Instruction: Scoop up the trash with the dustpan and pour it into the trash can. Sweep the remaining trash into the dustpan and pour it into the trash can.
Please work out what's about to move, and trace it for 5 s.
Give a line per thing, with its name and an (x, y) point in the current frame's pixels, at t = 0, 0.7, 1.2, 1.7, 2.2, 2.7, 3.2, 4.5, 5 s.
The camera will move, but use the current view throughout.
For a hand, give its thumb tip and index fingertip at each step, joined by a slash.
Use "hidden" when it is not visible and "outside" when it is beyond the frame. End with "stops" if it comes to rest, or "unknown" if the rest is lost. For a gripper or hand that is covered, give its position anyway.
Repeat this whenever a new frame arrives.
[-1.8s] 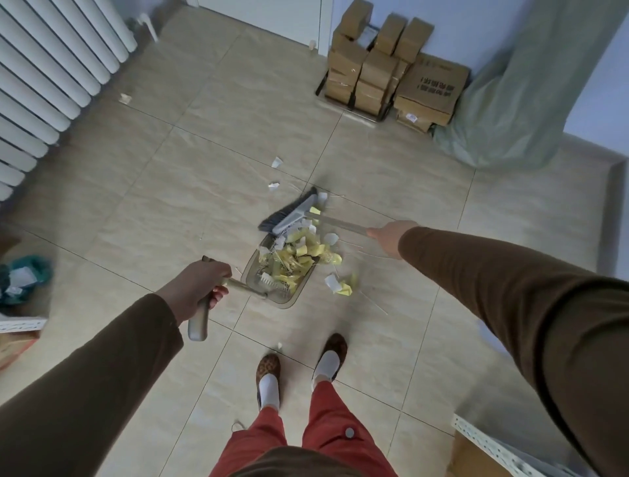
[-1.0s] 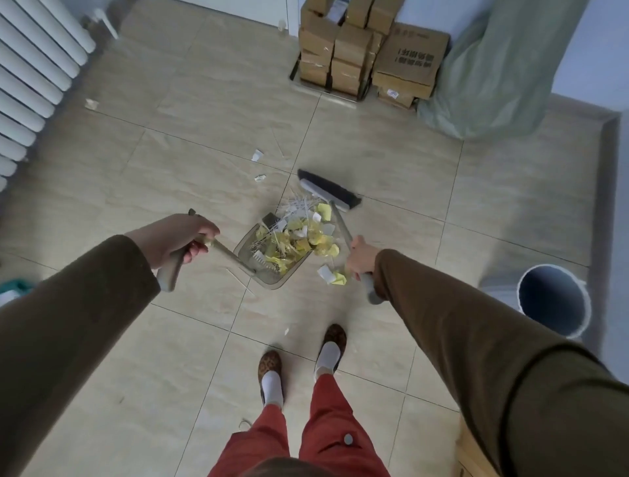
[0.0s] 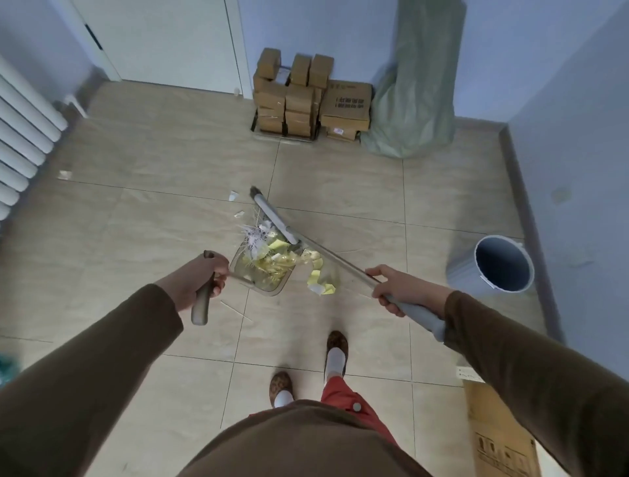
grey long-handled broom: (334, 257) (410, 298) (444, 331) (485, 353) (493, 372) (489, 359) (522, 335) (444, 194) (477, 188)
long-handled dustpan: (262, 266) (337, 226) (491, 223) (615, 240) (628, 240) outside (542, 205) (374, 125) (385, 130)
pile of yellow and white paper scraps: (275, 252) (345, 217) (520, 218) outside (619, 294) (310, 274) stops
left hand: (225, 276)/(226, 267) (283, 248)/(290, 234) (404, 227)/(415, 219) (501, 269)/(520, 273) (476, 287)/(498, 288) (469, 278)/(491, 278) (480, 239)/(491, 232) (355, 72)/(353, 52) (360, 84)/(361, 67)
right hand: (375, 291)/(365, 276) (435, 340)/(434, 340) (452, 357)/(461, 365) (486, 381)/(490, 384) (497, 399)/(500, 404) (498, 387)/(496, 389) (538, 358)/(546, 366) (468, 209)/(463, 212) (493, 214)/(491, 208)

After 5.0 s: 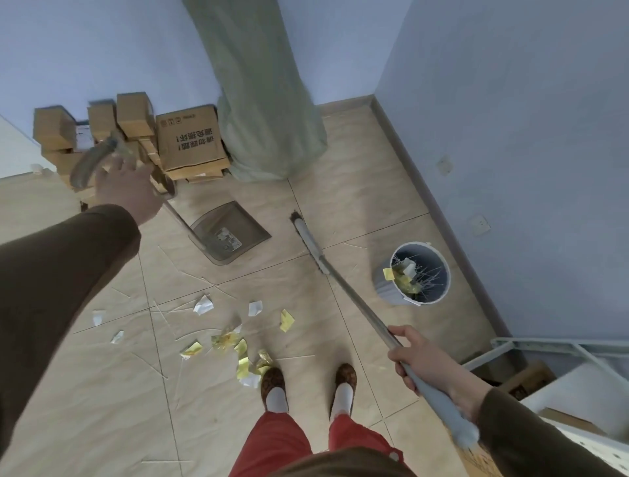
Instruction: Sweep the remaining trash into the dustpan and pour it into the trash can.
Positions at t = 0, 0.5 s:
grey long-handled broom: (362, 307) (410, 250)
long-handled dustpan: (227, 234) (277, 229)
left hand: (157, 198)/(148, 169) (285, 330)/(281, 315)
right hand: (391, 352)/(386, 332) (406, 278)/(406, 266)

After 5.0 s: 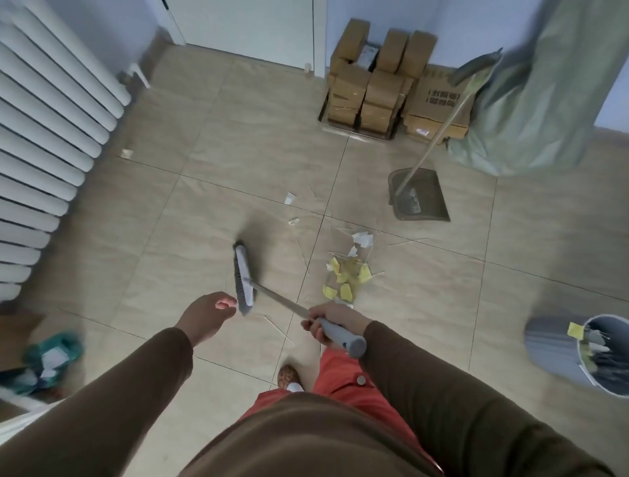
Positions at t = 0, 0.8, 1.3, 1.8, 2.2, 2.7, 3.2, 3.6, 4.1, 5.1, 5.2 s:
grey long-handled broom: (283, 301) (292, 271) (294, 251) (249, 160) (316, 218) (360, 177) (409, 271) (466, 322) (410, 365) (455, 381) (480, 358)
pile of yellow and white paper scraps: (348, 272) (348, 272) (348, 272) (348, 272) (337, 262) (336, 239) (376, 263) (376, 289) (356, 320) (339, 280) (339, 280)
left hand: (231, 311)/(236, 306) (222, 289)/(226, 285) (199, 252)/(204, 249) (182, 238)/(189, 235) (215, 230)/(221, 227) (243, 246)/(249, 244) (300, 315)/(306, 311) (324, 319)/(330, 315) (268, 372)/(272, 365) (319, 318)/(322, 311) (352, 281)/(355, 273)
right hand: (309, 317)/(307, 324) (333, 304)/(326, 293) (327, 277)/(321, 271) (265, 178)/(260, 182) (328, 243)/(324, 245) (374, 215)/(368, 204) (441, 322)/(425, 300) (508, 403)/(493, 371) (438, 424)/(430, 398) (479, 440)/(473, 423) (505, 416)/(498, 404)

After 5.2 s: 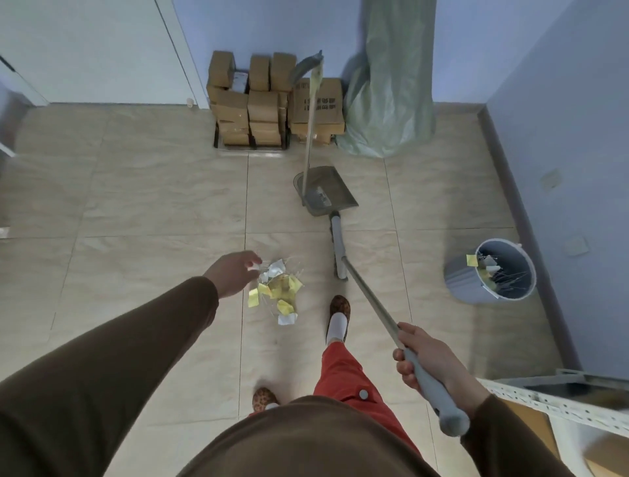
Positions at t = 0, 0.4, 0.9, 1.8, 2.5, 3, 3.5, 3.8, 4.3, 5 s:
grey long-handled broom: (370, 295) (409, 186) (400, 185) (344, 325) (346, 330) (303, 274) (343, 326) (352, 337) (313, 434) (297, 448)
long-handled dustpan: (323, 191) (323, 191) (357, 144) (199, 399) (237, 417) (253, 373) (240, 400) (236, 413) (228, 429) (216, 439)
pile of yellow and white paper scraps: (278, 289) (278, 289) (278, 289) (278, 289) (278, 289) (278, 289) (286, 306) (285, 305) (250, 342) (247, 346)
left hand: (256, 273)/(259, 265) (319, 85)/(316, 52) (339, 115)/(329, 117) (94, 405)/(96, 403) (164, 425)/(170, 424) (178, 397)/(181, 397) (170, 390)/(170, 390) (164, 400)/(163, 399) (160, 398)/(158, 396) (141, 428)/(143, 431)
right hand: (398, 332)/(393, 326) (411, 188)/(405, 193) (400, 190)/(398, 194) (348, 350)/(348, 355) (347, 356)/(347, 361) (317, 306)/(313, 304) (413, 346)/(391, 333) (388, 381)/(382, 365) outside/(342, 445) outside/(338, 473)

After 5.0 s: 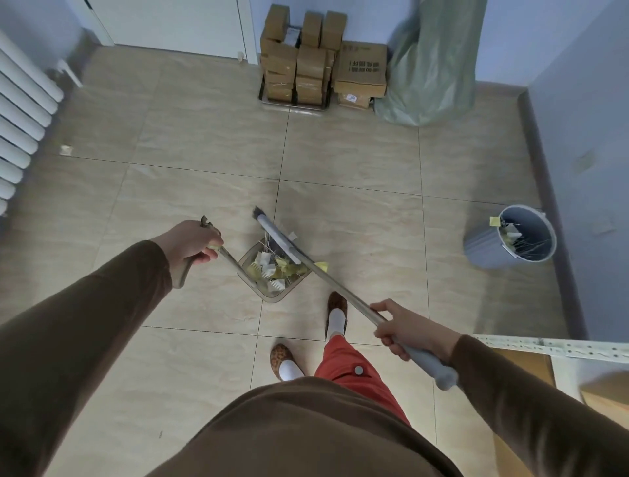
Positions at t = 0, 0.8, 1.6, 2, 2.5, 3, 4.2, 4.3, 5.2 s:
grey long-handled broom: (337, 286) (392, 276) (328, 273) (333, 250) (365, 293) (343, 314) (528, 343) (557, 357) outside
long-handled dustpan: (272, 269) (281, 267) (277, 290) (282, 286) (274, 291) (268, 298) (493, 198) (551, 212) outside
pile of yellow and white paper scraps: (275, 268) (281, 264) (276, 286) (277, 286) (274, 288) (268, 293) (435, 187) (479, 196) (616, 222)
left hand: (217, 245)/(219, 246) (219, 259)/(214, 247) (232, 266)/(228, 265) (230, 265)/(225, 264) (227, 265)/(220, 269) (221, 274)/(217, 274) (417, 195)/(418, 180) (481, 196)/(467, 191) (564, 287)/(579, 288)
right hand: (378, 331)/(369, 310) (421, 322)/(419, 306) (335, 313)/(336, 300) (350, 279)/(346, 265) (423, 337)/(405, 313) (391, 355)/(378, 331) (546, 375)/(565, 386) (573, 383)/(595, 394) outside

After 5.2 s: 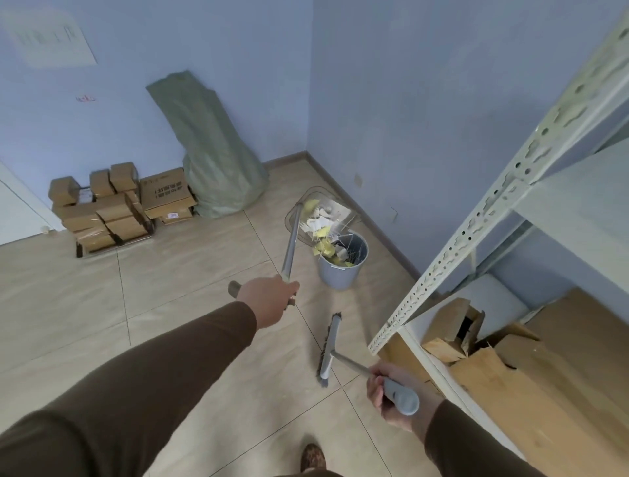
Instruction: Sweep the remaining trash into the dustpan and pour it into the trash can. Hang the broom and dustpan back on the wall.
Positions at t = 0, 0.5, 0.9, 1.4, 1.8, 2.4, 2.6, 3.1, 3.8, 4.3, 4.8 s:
grey long-handled broom: (354, 366) (344, 361) (346, 345) (320, 290) (288, 192) (305, 68) (325, 28) outside outside outside outside
long-handled dustpan: (318, 216) (352, 209) (344, 203) (279, 181) (228, 178) (251, 115) (269, 88) outside outside outside outside
pile of yellow and white paper scraps: (323, 226) (340, 253) (340, 253) (340, 253) (340, 253) (340, 253) hidden hidden hidden hidden hidden
left hand: (275, 298)/(289, 292) (279, 301)/(296, 291) (266, 292)/(285, 281) (226, 225)/(238, 224) (196, 158)/(204, 154) (243, 46)/(239, 40) (263, 9)/(259, 1) outside outside outside outside
right hand: (366, 373)/(371, 375) (359, 373)/(365, 376) (358, 355)/(365, 359) (334, 292)/(339, 295) (301, 185)/(300, 189) (321, 11)/(309, 46) outside outside outside outside outside

